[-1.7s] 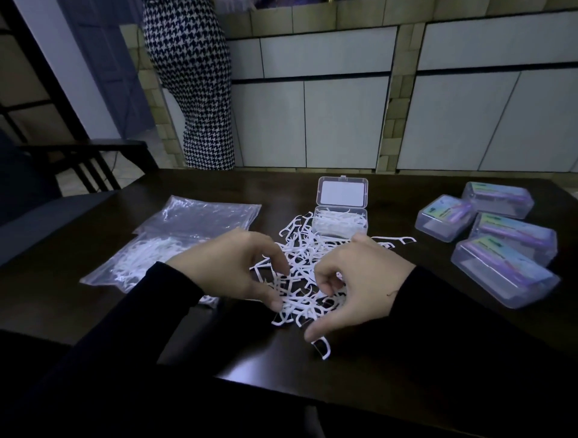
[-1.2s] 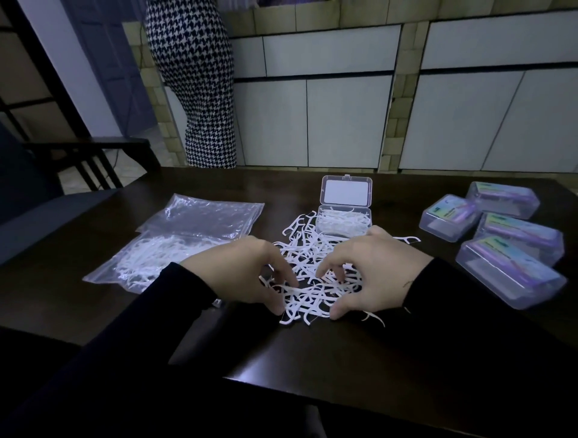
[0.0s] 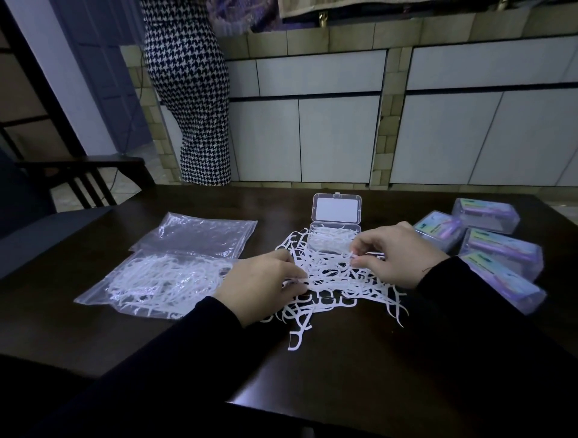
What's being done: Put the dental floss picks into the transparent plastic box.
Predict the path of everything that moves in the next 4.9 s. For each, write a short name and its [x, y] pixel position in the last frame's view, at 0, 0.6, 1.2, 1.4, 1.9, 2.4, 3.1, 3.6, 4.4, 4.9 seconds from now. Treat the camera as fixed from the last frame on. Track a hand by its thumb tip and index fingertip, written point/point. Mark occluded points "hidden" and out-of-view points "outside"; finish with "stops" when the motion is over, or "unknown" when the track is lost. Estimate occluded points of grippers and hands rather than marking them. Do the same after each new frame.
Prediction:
clear plastic box with hinged lid: [334, 234] [334, 234] [334, 234] [334, 234] [334, 234] [339, 234] [348, 233] [336, 233] stops
pile of white floss picks: [327, 284] [338, 261] stops
small bunch of white floss picks: [298, 283] [305, 248] [318, 174] [314, 172] [331, 193] [339, 228] hidden hidden hidden hidden
left hand: [311, 281]/[310, 272] [305, 248]/[302, 252] [316, 183]/[320, 185] [312, 181]/[316, 183] [326, 198]/[328, 203] [334, 221]/[342, 219] [344, 227]/[358, 226] [319, 225]/[319, 221] [317, 230]/[308, 234] [325, 222]/[321, 215]
right hand: [344, 257]/[355, 259] [358, 234]/[348, 222] [344, 209]/[343, 205] [339, 213]/[338, 210] [348, 211]/[346, 214] [342, 241]/[351, 208] [343, 243]/[353, 214] stops

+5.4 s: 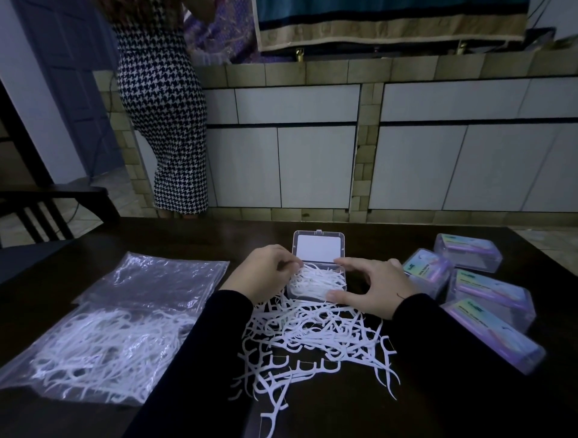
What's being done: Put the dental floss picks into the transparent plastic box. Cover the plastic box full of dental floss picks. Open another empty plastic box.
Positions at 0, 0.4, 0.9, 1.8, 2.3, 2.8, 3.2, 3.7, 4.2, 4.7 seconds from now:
clear plastic box with hinged lid: [317, 275] [317, 275] [321, 275] [325, 272] [279, 257] stops
clear plastic box with hinged lid: [426, 272] [426, 272] [426, 272] [426, 272] [428, 273] [366, 270] [358, 268] [363, 276] [359, 275] [357, 276]
left hand: [297, 260]/[305, 261] [292, 243]/[285, 217] [322, 280]/[324, 267] [330, 272]/[326, 252] [431, 286]/[428, 266] [360, 275]/[357, 262] [345, 270]/[356, 253] [377, 289]/[358, 263] [363, 240]/[345, 250] [339, 262]/[333, 265]
right hand: [324, 290]/[334, 255] [321, 294]/[337, 248] [328, 286]/[339, 244] [342, 273]/[345, 245] [439, 260]/[439, 255] [372, 279]/[387, 264] [361, 279]/[375, 245] [367, 293]/[373, 252] [364, 298]/[371, 255] [362, 299]/[373, 258]

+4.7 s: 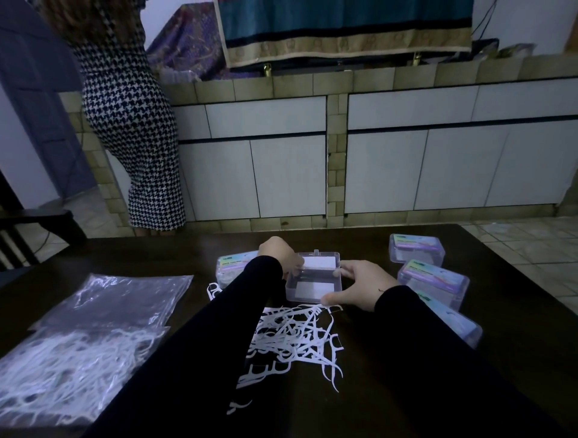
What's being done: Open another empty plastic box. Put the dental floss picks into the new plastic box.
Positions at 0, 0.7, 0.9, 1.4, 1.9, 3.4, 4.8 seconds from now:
pile of white floss picks: [291, 336] [291, 336] [291, 336] [291, 336] [291, 336] [242, 347] [277, 337]
small bunch of white floss picks: hidden hidden hidden hidden hidden [207, 320] [241, 255]
left hand: [298, 267]/[294, 271] [215, 278]/[233, 272] [188, 297]/[220, 285] [198, 304]/[210, 301] [178, 356]/[171, 343] [218, 322]/[226, 312] [232, 264]/[233, 268]
right hand: [318, 301]/[330, 261] [259, 290]/[262, 266] [242, 299]/[245, 282] [206, 303]/[208, 295] [203, 308]/[212, 298] [238, 316]/[249, 307] [286, 251]/[280, 257]

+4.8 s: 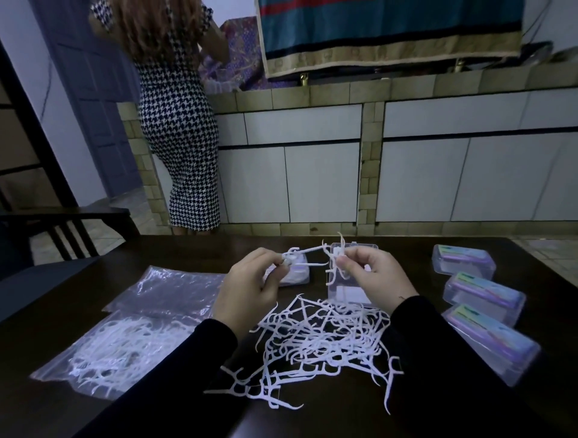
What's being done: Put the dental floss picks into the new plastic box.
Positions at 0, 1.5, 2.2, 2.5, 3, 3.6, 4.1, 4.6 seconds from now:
small bunch of white floss picks: [300, 256] [350, 275] [351, 287] [346, 293] stops
left hand: [284, 265]/[285, 269] [337, 269]/[338, 268] [343, 276]/[346, 276] [335, 271]/[340, 274] [354, 291]/[352, 290] [321, 284]/[320, 287] [315, 354]/[314, 330] [306, 325]/[305, 322]
right hand: [335, 255]/[330, 261] [351, 297]/[363, 266] [348, 301]/[361, 265] [347, 299]/[360, 265] [347, 298]/[360, 265] [341, 292]/[340, 275] [342, 356]/[331, 312] [330, 326]/[329, 316]

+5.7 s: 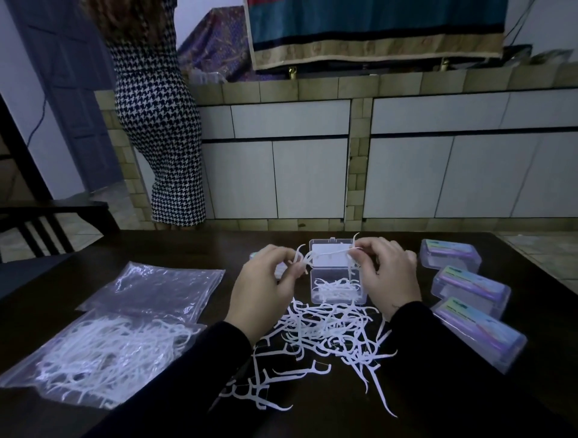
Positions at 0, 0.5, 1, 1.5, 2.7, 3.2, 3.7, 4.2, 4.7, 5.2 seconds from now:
clear plastic box with hinged lid: [336, 282] [336, 282] [336, 282] [340, 279] [333, 262] [337, 281] stops
small bunch of white floss picks: [307, 257] [329, 225] [320, 233] [326, 240] hidden [327, 269] [339, 285] hidden hidden hidden
left hand: [302, 262]/[302, 271] [329, 233]/[331, 234] [317, 240]/[320, 245] [326, 247]/[327, 249] [368, 284]/[380, 279] [325, 252]/[330, 251] [332, 279]/[335, 285] [327, 275]/[339, 275] [300, 320]/[312, 309] [297, 319]/[309, 311]
right hand: [354, 247]/[351, 246] [356, 247]/[353, 243] [345, 263]/[350, 267] [339, 284]/[355, 251] [349, 295]/[347, 261] [337, 292]/[348, 260] [336, 291]/[348, 260] [336, 291]/[348, 253] [325, 321]/[318, 298] [320, 317]/[314, 307]

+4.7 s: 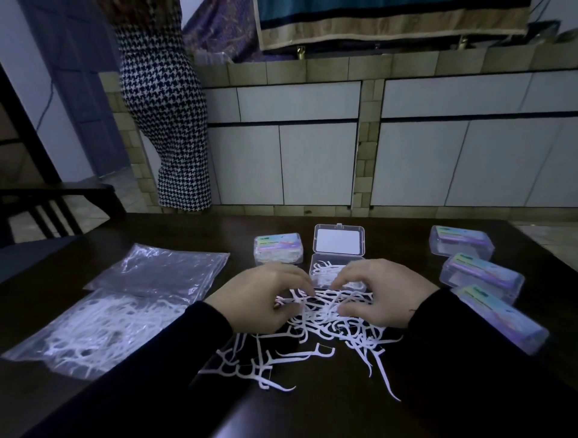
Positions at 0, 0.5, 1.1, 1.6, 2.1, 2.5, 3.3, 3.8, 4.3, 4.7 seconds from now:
small bunch of white floss picks: hidden [299, 296] [295, 280] [304, 252] [337, 211] [337, 218] [350, 264] [345, 269] hidden hidden
left hand: [304, 303]/[317, 293] [301, 303]/[313, 295] [289, 282]/[292, 284] [287, 260]/[288, 262] [318, 223]/[324, 221] [323, 231]/[328, 227] [349, 253]/[351, 252] [326, 258]/[338, 262] [338, 297]/[340, 295] [312, 300]/[332, 293]
right hand: [330, 306]/[323, 282] [324, 302]/[318, 292] [342, 262]/[336, 263] [355, 250]/[349, 245] [339, 257]/[337, 249] [332, 270]/[347, 237] [341, 275]/[352, 244] [344, 272]/[356, 237] [395, 292]/[386, 279] [399, 293]/[385, 268]

